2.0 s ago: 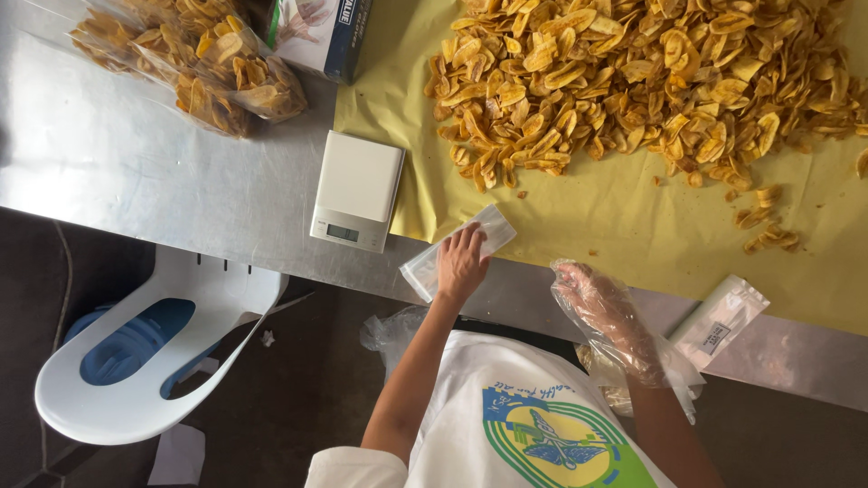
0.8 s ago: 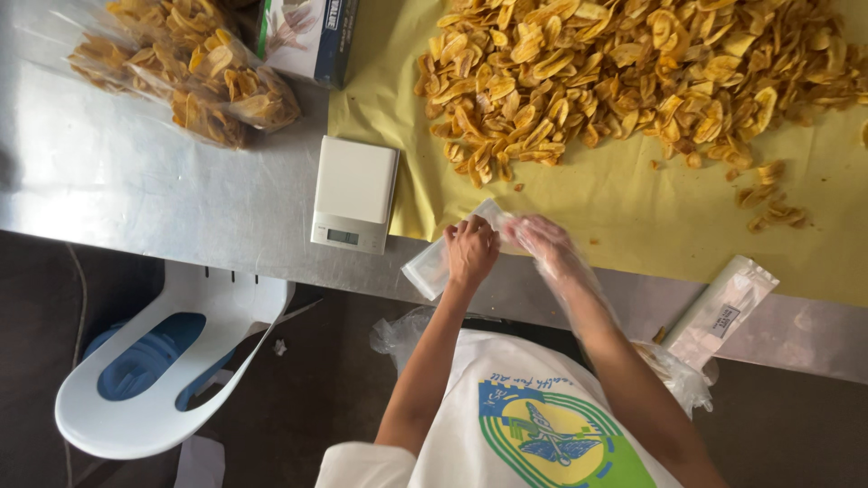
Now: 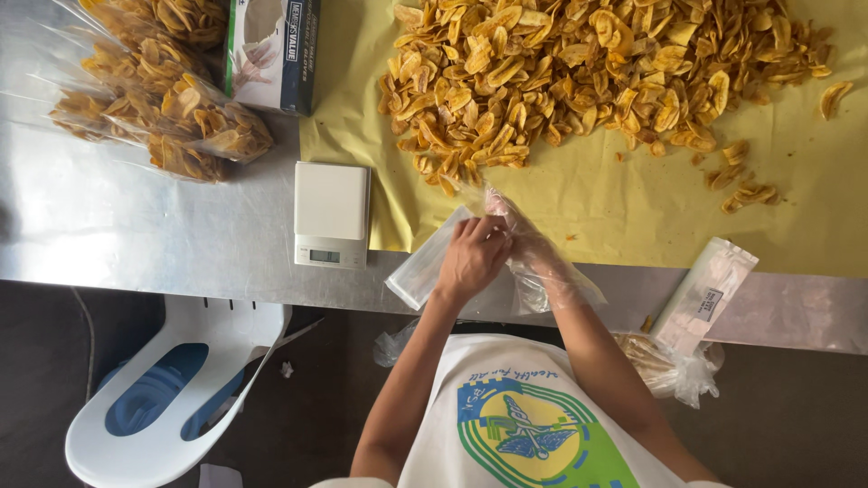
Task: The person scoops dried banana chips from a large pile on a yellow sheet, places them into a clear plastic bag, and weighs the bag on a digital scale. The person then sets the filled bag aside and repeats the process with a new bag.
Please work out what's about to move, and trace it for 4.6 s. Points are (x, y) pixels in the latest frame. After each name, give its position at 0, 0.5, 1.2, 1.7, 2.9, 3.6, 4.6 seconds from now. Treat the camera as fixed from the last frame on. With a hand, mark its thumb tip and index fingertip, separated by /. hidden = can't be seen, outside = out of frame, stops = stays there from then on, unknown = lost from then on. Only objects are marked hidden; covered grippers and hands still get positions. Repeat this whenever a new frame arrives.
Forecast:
clear plastic bag: (494, 217) (502, 201) (385, 219) (453, 162) (530, 142) (522, 144) (523, 138)
handful of banana chips: hidden hidden hidden (534, 110) (536, 131) (531, 130) hidden
handful of banana chips: hidden hidden hidden hidden hidden (595, 108) (533, 122)
left hand: (509, 246)/(506, 242) (506, 257)/(514, 244) (350, 229)/(353, 191) (441, 190)/(437, 140) (520, 158)/(516, 92) (510, 170)/(514, 118) (510, 156)/(507, 101)
right hand: (498, 220)/(494, 209) (483, 208)/(494, 193) (444, 178)/(406, 195) (580, 118)/(538, 75) (576, 128)/(562, 98) (648, 85)/(644, 99) (564, 143)/(579, 91)

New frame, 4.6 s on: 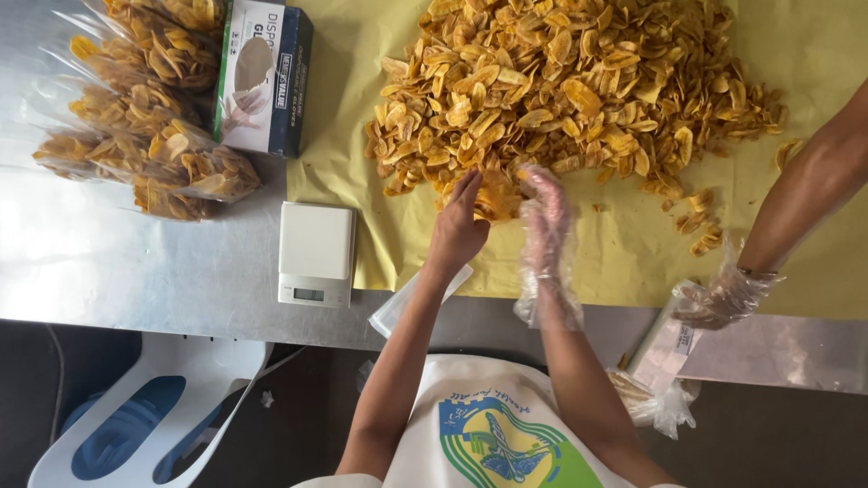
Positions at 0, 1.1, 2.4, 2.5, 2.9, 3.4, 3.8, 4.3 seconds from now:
clear plastic bag: (494, 201) (451, 217) (302, 248) stops
small bunch of banana chips: hidden hidden hidden hidden (536, 198) (509, 167) (378, 199) (295, 248)
left hand: (479, 221)/(477, 171) (433, 236)/(435, 190) (288, 256)/(274, 218) (284, 260)/(268, 224) (282, 264)/(270, 238) (265, 330)/(249, 310) (272, 330)/(258, 311) (275, 332)/(262, 313)
right hand: (525, 222)/(540, 172) (529, 149)/(522, 154) (569, 248)/(571, 238) (562, 238)/(568, 224) (522, 203)/(552, 173) (509, 176)/(515, 171) (373, 204)/(390, 206) (314, 225)/(319, 216)

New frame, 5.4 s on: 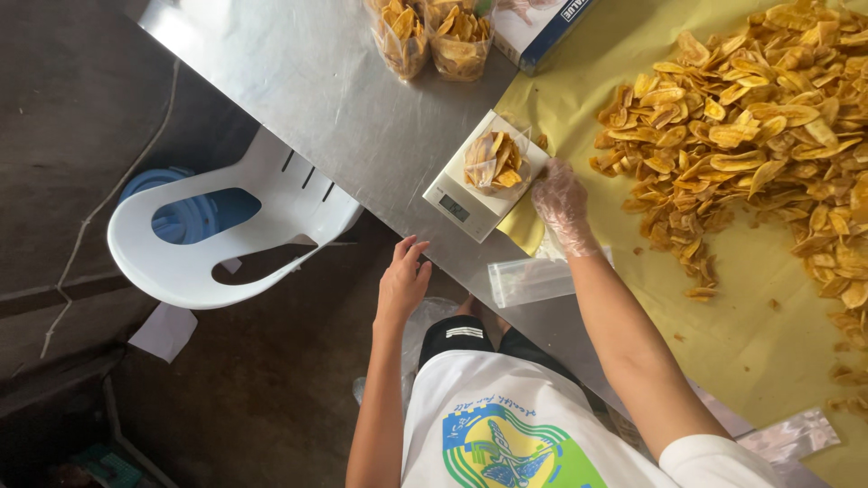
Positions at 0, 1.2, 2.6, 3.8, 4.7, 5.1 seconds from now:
clear plastic bag: (495, 161) (495, 161) (517, 142) outside outside outside
left hand: (429, 265)/(426, 244) (524, 113)/(521, 107) (520, 133)/(532, 120) outside (566, 301)/(586, 266) (568, 294)/(573, 281)
right hand: (543, 176)/(547, 169) (606, 185)/(602, 181) (579, 162)/(580, 146) (581, 249)/(592, 241) (642, 364)/(650, 356) (693, 373)/(702, 359)

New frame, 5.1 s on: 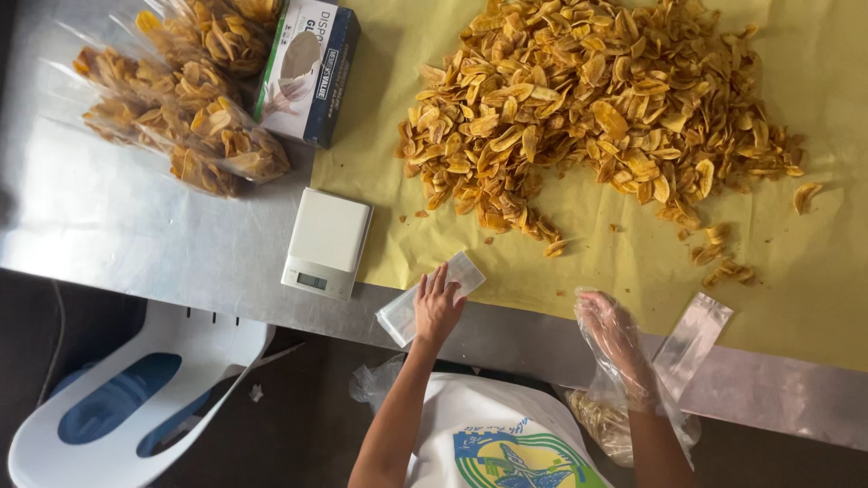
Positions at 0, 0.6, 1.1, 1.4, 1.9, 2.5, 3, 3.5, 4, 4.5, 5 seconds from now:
clear plastic bag: (430, 298) (430, 298) (430, 298) (430, 298) (430, 298) (436, 278) (439, 280) (441, 278) (432, 270) stops
left hand: (462, 298)/(458, 285) (455, 290)/(457, 270) (487, 277)/(479, 264) (495, 276)/(490, 265) (480, 287)/(469, 263) (476, 289)/(471, 275) (478, 289)/(481, 264) (473, 274)/(477, 266) (477, 264)/(475, 247) stops
right hand: (580, 308)/(581, 292) (568, 308)/(560, 286) (476, 280)/(460, 260) (472, 287)/(458, 269) (525, 304)/(521, 285) (522, 306)/(519, 289) (518, 299)/(515, 283) (516, 301)/(514, 287) (533, 309)/(532, 293) (523, 308)/(522, 292) (520, 307)/(519, 290)

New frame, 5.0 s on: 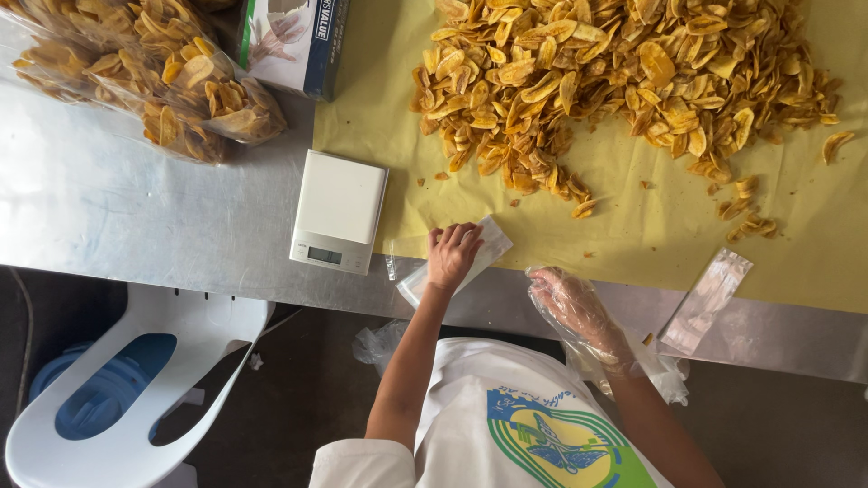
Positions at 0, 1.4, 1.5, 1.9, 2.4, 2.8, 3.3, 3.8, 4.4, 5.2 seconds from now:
clear plastic bag: (442, 253) (443, 256) (441, 256) (446, 254) (482, 225) (478, 213) (483, 219) (510, 199) (531, 214) (555, 199)
left hand: (481, 240)/(480, 225) (477, 248)/(486, 242) (480, 249)/(486, 246) (488, 251)/(483, 241) (504, 215)/(497, 214) (527, 212)/(520, 213) (529, 217)/(521, 217) (526, 216)/(517, 217) (556, 263)/(553, 257) (531, 270)/(537, 249)
right hand: (534, 291)/(533, 273) (529, 292)/(528, 272) (528, 292)/(527, 273) (503, 231)/(494, 228) (531, 216)/(525, 204) (532, 227)/(528, 215) (530, 229)/(529, 217) (527, 225)/(524, 220) (542, 206)/(527, 178) (532, 181)/(537, 180)

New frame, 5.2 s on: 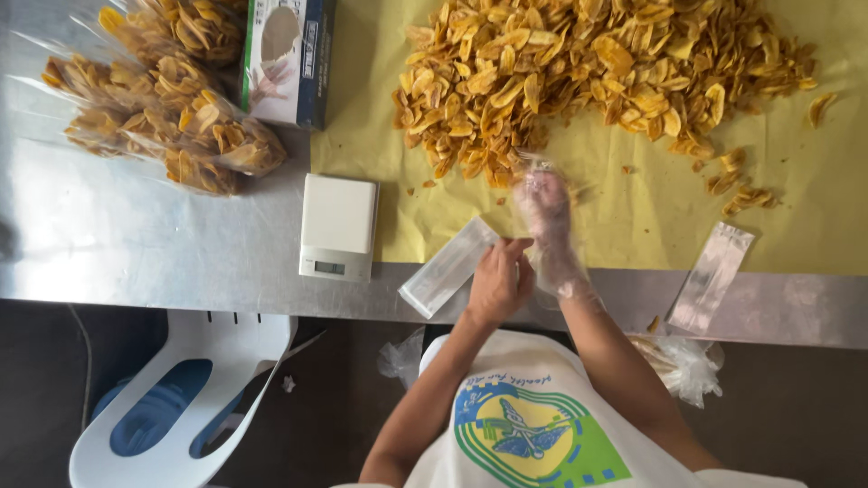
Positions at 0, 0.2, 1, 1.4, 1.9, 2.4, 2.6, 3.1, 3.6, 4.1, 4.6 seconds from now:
clear plastic bag: (537, 201) (513, 229) (462, 184) (474, 145) (514, 144) (520, 133) (529, 141) (539, 131) (528, 139) stops
handful of banana chips: hidden hidden hidden (512, 160) (562, 97) (592, 121) (572, 124) (541, 128) (529, 138) stops
handful of banana chips: hidden hidden hidden hidden hidden hidden hidden hidden (745, 177) (592, 117) (602, 106)
left hand: (526, 271)/(527, 251) (538, 290)/(553, 278) (430, 213)/(436, 168) (447, 180)/(447, 129) (495, 177)/(499, 126) (512, 162)/(500, 111) (525, 159)/(512, 98) (527, 168)/(528, 103) (507, 173)/(514, 118) (514, 168)/(522, 115) (517, 166)/(520, 114)
right hand: (520, 187)/(527, 186) (525, 218)/(520, 216) (554, 149)/(542, 154) (543, 171)/(491, 172) (606, 99)/(563, 67) (646, 129)/(616, 97) (620, 124)/(611, 97) (634, 165)/(622, 143) (746, 126)/(738, 142) (652, 95)/(626, 101) (631, 98)/(601, 78)

